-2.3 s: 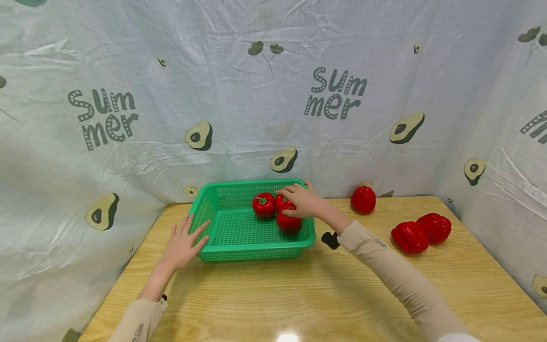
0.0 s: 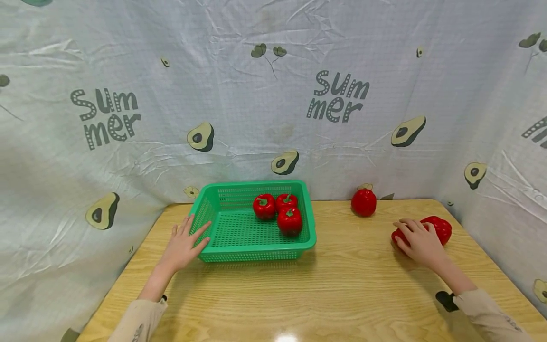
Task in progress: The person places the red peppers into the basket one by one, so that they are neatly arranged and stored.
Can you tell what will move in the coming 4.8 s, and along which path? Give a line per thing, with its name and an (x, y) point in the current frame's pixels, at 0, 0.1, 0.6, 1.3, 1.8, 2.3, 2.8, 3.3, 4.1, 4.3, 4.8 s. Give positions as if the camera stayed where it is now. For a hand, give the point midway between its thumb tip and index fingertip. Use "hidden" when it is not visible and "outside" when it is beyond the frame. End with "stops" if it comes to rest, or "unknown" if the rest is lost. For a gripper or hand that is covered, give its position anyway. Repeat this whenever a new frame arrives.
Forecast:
red bell pepper: (409, 240) (409, 240) (409, 239) (409, 240) (409, 243) (404, 243) (390, 238) (374, 233) (357, 228) (352, 225) (330, 214)
right hand: (391, 232) (393, 232) (394, 234) (395, 239) (395, 243) (389, 241) (372, 235) (359, 233) (337, 230) (332, 228) (313, 218)

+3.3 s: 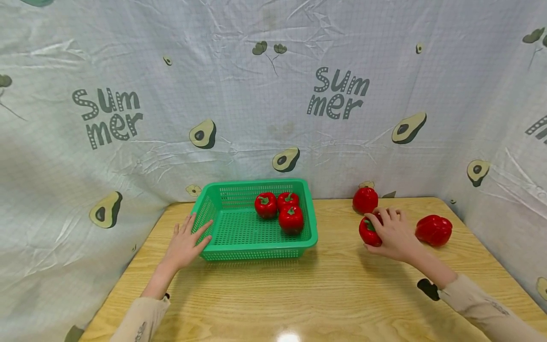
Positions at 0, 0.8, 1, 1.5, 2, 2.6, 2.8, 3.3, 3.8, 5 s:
red bell pepper: (375, 230) (358, 225) (353, 222) (331, 211) (308, 205) (278, 211) (273, 213) (264, 218) stops
right hand: (360, 230) (338, 228) (333, 225) (313, 215) (288, 209) (261, 214) (256, 215) (247, 215) (248, 218) (251, 223)

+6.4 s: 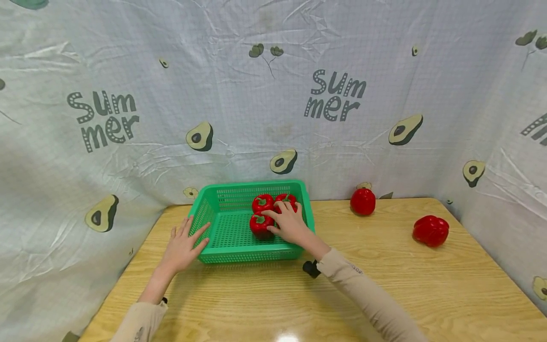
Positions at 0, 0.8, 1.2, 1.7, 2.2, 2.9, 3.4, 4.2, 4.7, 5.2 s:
right hand: (261, 220) (289, 227) (309, 229) (336, 230) (371, 233) (405, 227) (410, 225) (413, 230) (416, 231) (418, 231)

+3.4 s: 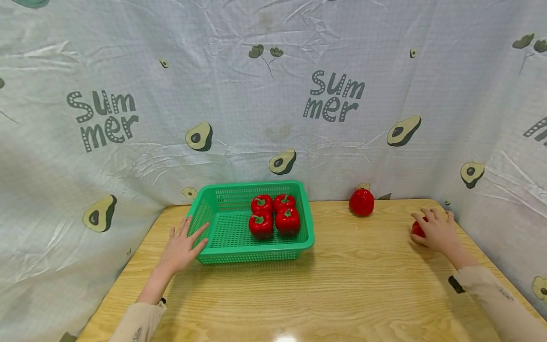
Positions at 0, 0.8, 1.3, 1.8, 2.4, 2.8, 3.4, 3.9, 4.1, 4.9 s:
red bell pepper: (428, 229) (427, 229) (429, 230) (430, 233) (421, 231) (413, 229) (394, 225) (382, 222) (375, 219) (348, 209)
right hand: (408, 226) (412, 231) (415, 232) (417, 232) (403, 228) (396, 231) (382, 229) (372, 226) (365, 223) (340, 210)

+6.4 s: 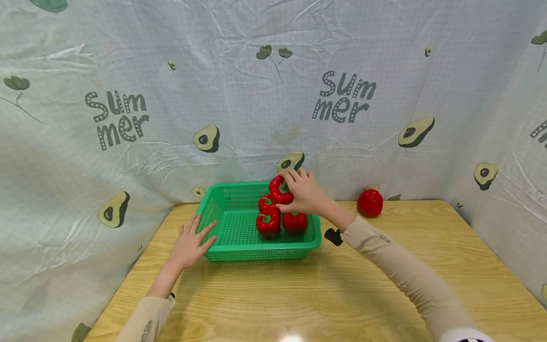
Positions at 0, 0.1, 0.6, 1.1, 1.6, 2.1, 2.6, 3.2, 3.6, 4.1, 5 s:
red bell pepper: (283, 189) (277, 189) (261, 189) (249, 193) (246, 200) (246, 206) stops
right hand: (274, 190) (268, 190) (251, 187) (238, 190) (232, 202) (233, 211) (238, 208) (237, 207) (241, 199) (248, 196) (292, 209)

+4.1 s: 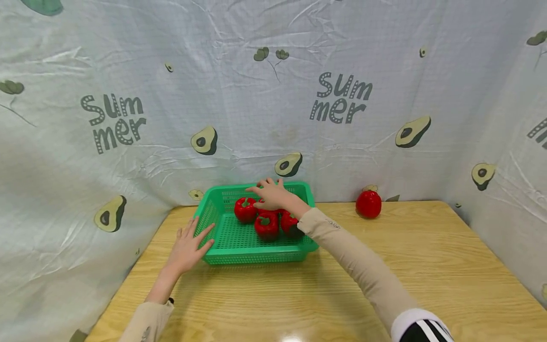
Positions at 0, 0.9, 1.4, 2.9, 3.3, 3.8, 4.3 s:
right hand: (246, 198) (290, 211) (315, 214) (358, 197) (358, 197) (361, 202) (357, 206)

